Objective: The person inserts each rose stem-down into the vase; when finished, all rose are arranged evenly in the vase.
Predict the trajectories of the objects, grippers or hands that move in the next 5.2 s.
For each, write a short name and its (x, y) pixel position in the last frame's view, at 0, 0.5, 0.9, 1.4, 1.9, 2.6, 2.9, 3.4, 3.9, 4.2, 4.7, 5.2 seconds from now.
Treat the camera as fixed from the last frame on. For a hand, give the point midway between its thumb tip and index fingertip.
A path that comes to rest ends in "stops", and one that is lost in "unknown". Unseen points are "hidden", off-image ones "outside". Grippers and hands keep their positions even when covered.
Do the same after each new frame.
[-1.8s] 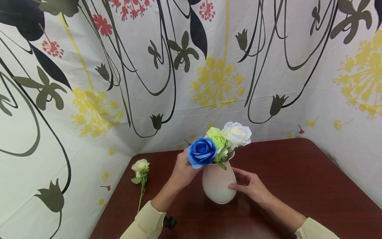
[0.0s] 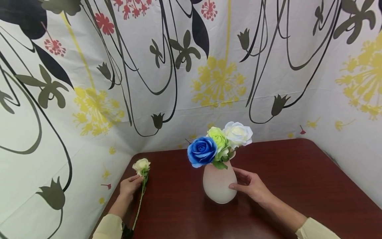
cream rose: (142, 168) (143, 168) (144, 167) (134, 141) (114, 123) (106, 115) (116, 111) (146, 107) (177, 116) (190, 128) (184, 136) (184, 138)
left hand: (145, 177) (147, 182) (146, 180) (137, 161) (133, 143) (136, 129) (150, 127) (176, 130) (194, 143) (202, 150) (184, 137) (196, 144)

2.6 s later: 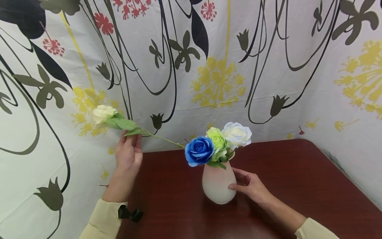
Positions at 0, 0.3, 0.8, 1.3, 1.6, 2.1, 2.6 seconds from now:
cream rose: (106, 115) (115, 111) (145, 107) (177, 117) (190, 128) (184, 136) (183, 138)
left hand: (135, 129) (149, 127) (176, 130) (194, 143) (201, 151) (184, 137) (196, 144)

